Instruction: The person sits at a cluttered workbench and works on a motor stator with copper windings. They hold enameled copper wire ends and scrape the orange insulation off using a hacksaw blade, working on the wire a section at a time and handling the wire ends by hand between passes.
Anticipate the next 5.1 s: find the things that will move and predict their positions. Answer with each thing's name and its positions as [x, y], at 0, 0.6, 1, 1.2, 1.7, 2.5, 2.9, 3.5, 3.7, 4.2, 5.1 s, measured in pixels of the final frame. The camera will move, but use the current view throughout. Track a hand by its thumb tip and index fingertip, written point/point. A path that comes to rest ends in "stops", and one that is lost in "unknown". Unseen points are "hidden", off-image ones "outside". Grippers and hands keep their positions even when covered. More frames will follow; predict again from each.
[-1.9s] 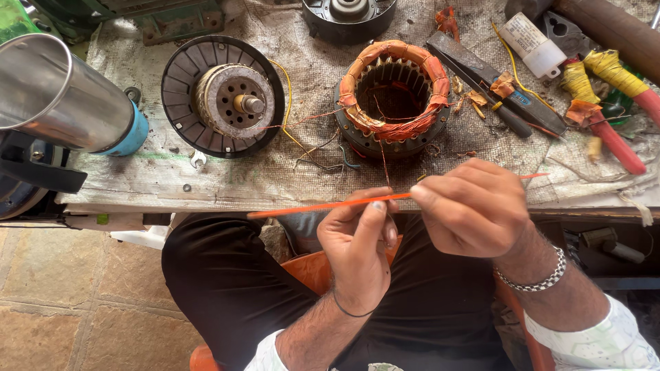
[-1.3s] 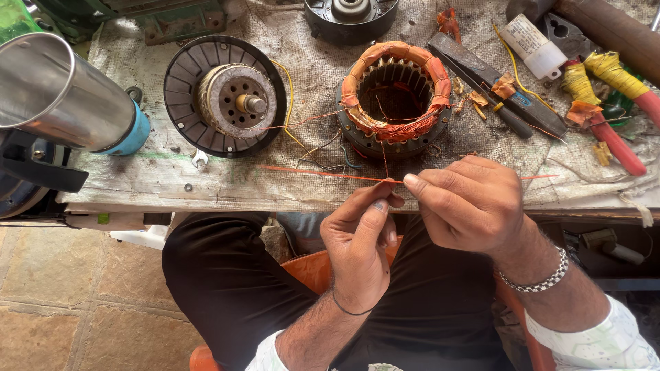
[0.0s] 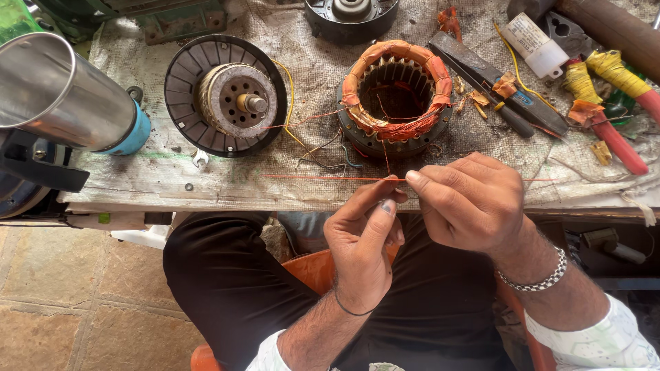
orange-red hacksaw blade: [404, 179] [402, 199] [402, 179] [403, 180] [403, 181] [400, 200] [400, 181] [398, 185] [397, 188] [398, 187] [402, 180]
left hand: [388, 205]/[394, 183] [384, 213]/[392, 202] [380, 209]/[389, 180] [382, 209]/[389, 180] [381, 210]/[386, 183] [376, 217]/[386, 207] [378, 209]/[386, 186] [376, 212]/[386, 191] [375, 214]/[385, 194] [373, 214]/[383, 198] [382, 202]/[394, 185]
right hand: [423, 179]/[416, 175] [425, 191]/[419, 189] [421, 175]/[414, 173] [421, 177]/[416, 175] [421, 179]/[414, 175] [420, 194]/[414, 190] [416, 179]/[416, 176] [419, 184]/[412, 179] [417, 187]/[410, 181] [415, 183]/[415, 182] [421, 181]/[415, 178]

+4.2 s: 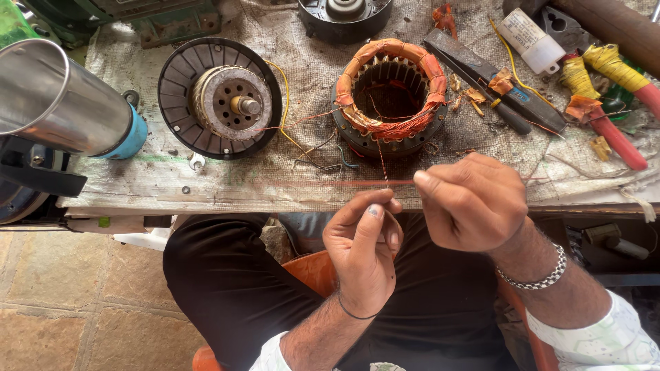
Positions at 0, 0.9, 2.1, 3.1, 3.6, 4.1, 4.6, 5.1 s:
orange-red hacksaw blade: [404, 182] [408, 175] [408, 187] [408, 157] [407, 170] [408, 190] [408, 162] [407, 174]
left hand: [378, 210]/[388, 194] [387, 198]/[399, 180] [378, 205]/[398, 184] [382, 197]/[388, 156] [376, 197]/[393, 172] [369, 200]/[388, 184] [383, 200]/[393, 162] [375, 204]/[395, 175]
right hand: [421, 178]/[422, 176] [428, 176]/[421, 173] [429, 179]/[426, 176] [428, 160]/[426, 153] [430, 172]/[423, 166] [428, 178]/[429, 177] [426, 164]/[424, 158] [430, 175]/[423, 171]

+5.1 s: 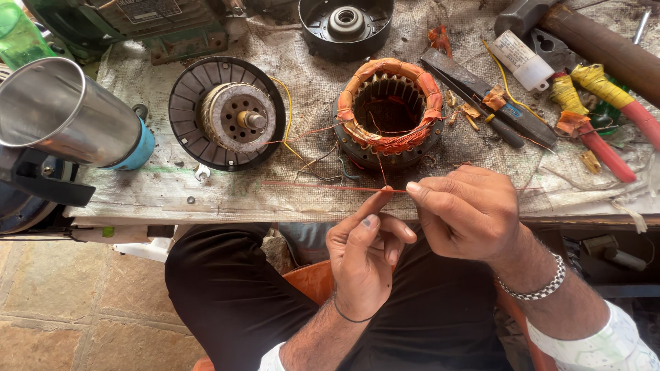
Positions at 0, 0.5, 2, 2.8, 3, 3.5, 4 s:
orange-red hacksaw blade: [400, 191] [399, 203] [403, 187] [398, 173] [398, 172] [399, 175] [398, 181]
left hand: [370, 219]/[389, 192] [365, 224]/[386, 207] [370, 217]/[387, 191] [367, 213]/[381, 173] [371, 213]/[385, 172] [370, 212]/[391, 178] [368, 215]/[390, 187]
right hand: [422, 191]/[415, 188] [420, 193]/[417, 192] [419, 189]/[417, 184] [423, 179]/[408, 168] [423, 180]/[402, 166] [425, 184]/[402, 169] [424, 188]/[399, 174]

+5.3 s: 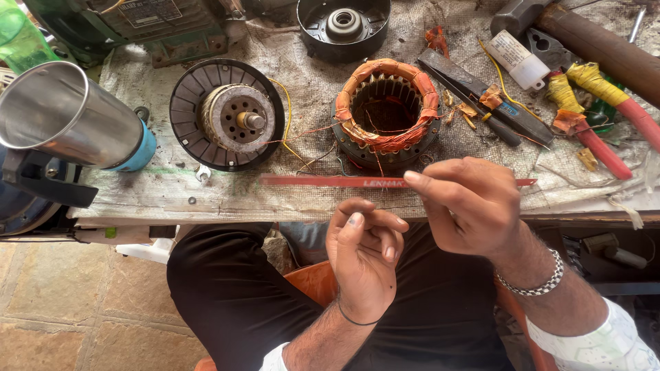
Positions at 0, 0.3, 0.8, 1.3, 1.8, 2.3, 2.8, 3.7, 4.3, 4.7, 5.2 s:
orange-red hacksaw blade: [399, 182] [400, 176] [401, 179] [399, 187] [397, 199] [400, 176] [400, 182] [397, 195] [399, 181] [399, 181] [400, 186]
left hand: [356, 218]/[371, 204] [366, 216]/[383, 174] [359, 212]/[387, 177] [362, 215]/[389, 184] [359, 221]/[390, 205] [353, 211]/[387, 179] [356, 210]/[389, 179] [347, 227]/[383, 207] [351, 218]/[386, 182] stops
right hand: [427, 181]/[412, 176] [424, 182]/[410, 169] [426, 184]/[408, 174] [426, 190]/[405, 181] [421, 199]/[405, 191] [426, 177]/[412, 171] [425, 186]/[406, 177] [420, 192]/[407, 190] [424, 185]/[402, 176] [422, 186]/[403, 176] [423, 191]/[403, 182]

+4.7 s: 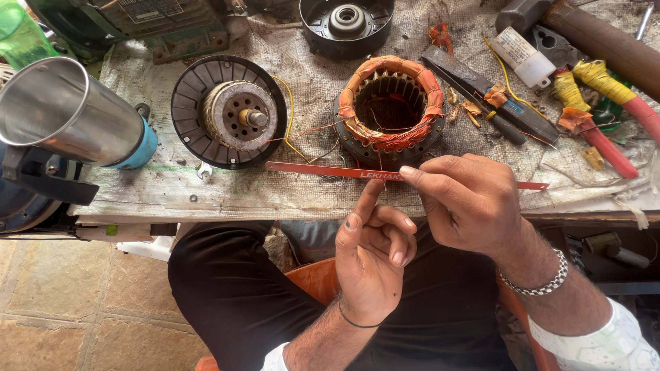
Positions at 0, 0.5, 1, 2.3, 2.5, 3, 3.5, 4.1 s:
orange-red hacksaw blade: [402, 176] [403, 181] [400, 191] [403, 183] [403, 188] [400, 196] [404, 180] [403, 189]
left hand: [346, 215]/[385, 178] [346, 211]/[388, 180] [344, 219]/[389, 194] [341, 213]/[390, 182] [343, 215]/[389, 190] [336, 221]/[387, 200] [323, 220]/[379, 183] [330, 218]/[388, 193]
right hand: [426, 182]/[407, 171] [427, 187]/[407, 177] [423, 193]/[407, 188] [427, 187]/[408, 175] [425, 190]/[408, 182] [420, 198]/[406, 191] [428, 180]/[413, 175] [425, 190]/[410, 184]

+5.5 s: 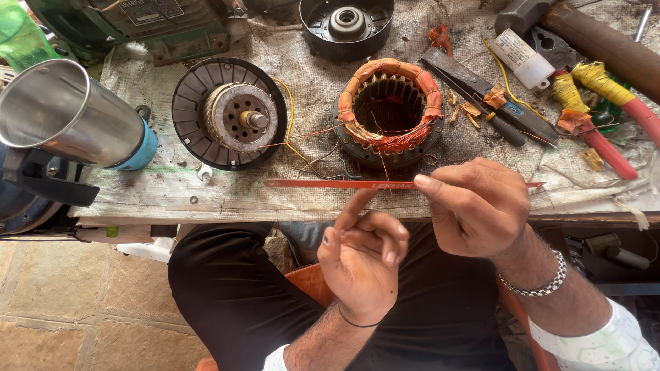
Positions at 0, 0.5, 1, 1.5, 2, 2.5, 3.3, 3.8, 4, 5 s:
orange-red hacksaw blade: [406, 184] [406, 179] [403, 191] [411, 188] [407, 175] [404, 190] [424, 194] [427, 194] [427, 191] [420, 182]
left hand: [325, 229]/[375, 189] [328, 235]/[386, 183] [315, 228]/[386, 196] [319, 226]/[379, 208] [332, 230]/[389, 179] [316, 244]/[391, 190] [346, 237]/[370, 224] [392, 154]/[377, 126] [393, 136]/[382, 111] [368, 152]/[369, 140]
right hand: [429, 181]/[421, 179] [432, 181]/[414, 173] [427, 190]/[412, 187] [433, 182]/[426, 181] [433, 179]/[412, 171] [426, 189]/[411, 185] [443, 187]/[449, 186] [446, 188]/[453, 191] [445, 185]/[451, 187] [441, 177]/[442, 171]

